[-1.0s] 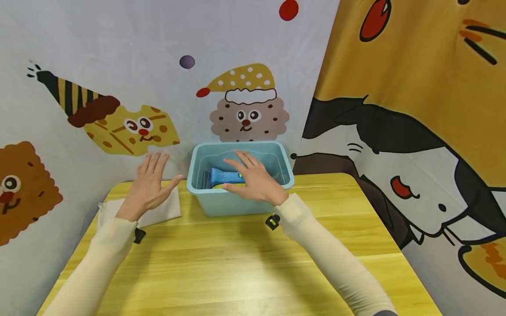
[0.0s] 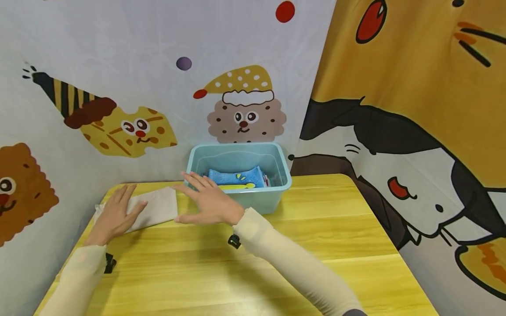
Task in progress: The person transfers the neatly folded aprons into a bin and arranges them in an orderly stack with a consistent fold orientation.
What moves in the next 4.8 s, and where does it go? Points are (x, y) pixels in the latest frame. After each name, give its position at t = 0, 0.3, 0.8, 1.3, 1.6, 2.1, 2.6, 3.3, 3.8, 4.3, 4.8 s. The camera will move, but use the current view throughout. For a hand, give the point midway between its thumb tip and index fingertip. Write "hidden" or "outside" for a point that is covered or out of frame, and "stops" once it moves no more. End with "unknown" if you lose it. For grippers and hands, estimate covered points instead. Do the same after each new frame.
folded white apron: (138, 210) (138, 210) (138, 210) (138, 210) (138, 210) (140, 211) (143, 215) (146, 223) (149, 230) (155, 237) (163, 244)
left hand: (140, 194) (130, 201) (125, 213) (126, 217) (127, 217) (127, 219) (130, 222) (134, 231) (139, 238) (145, 246) (153, 253)
right hand: (173, 204) (157, 216) (151, 230) (160, 235) (162, 236) (163, 236) (166, 242) (171, 252) (176, 261) (182, 270) (191, 280)

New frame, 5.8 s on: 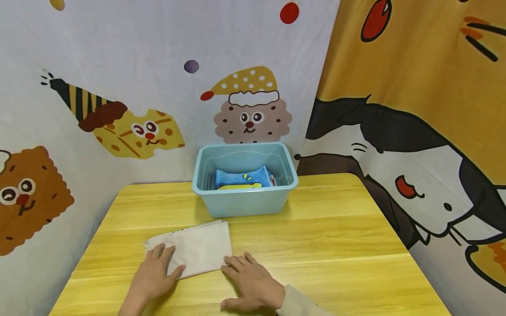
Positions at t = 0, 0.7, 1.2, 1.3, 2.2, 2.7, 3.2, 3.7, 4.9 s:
folded white apron: (190, 251) (207, 248) (219, 246) (221, 246) (243, 245) (246, 245) stops
left hand: (180, 259) (197, 253) (210, 251) (212, 251) (234, 250) (235, 249) (219, 238) (209, 235) (213, 239)
right hand: (220, 287) (238, 285) (250, 282) (252, 282) (274, 279) (279, 276) (282, 250) (286, 237) (283, 239)

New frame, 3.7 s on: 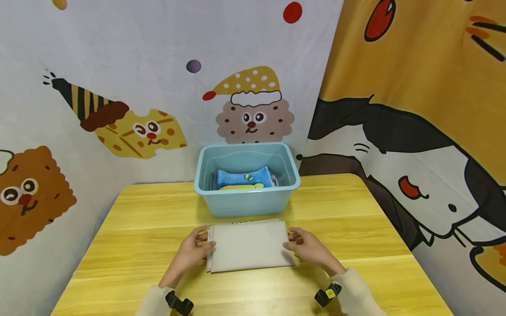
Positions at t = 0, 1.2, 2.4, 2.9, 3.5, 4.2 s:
folded white apron: (248, 246) (250, 247) (246, 239) (244, 232) (245, 219) (240, 194)
left hand: (211, 235) (215, 239) (209, 226) (205, 218) (203, 203) (198, 179)
right hand: (288, 238) (285, 240) (281, 230) (283, 220) (285, 207) (280, 182)

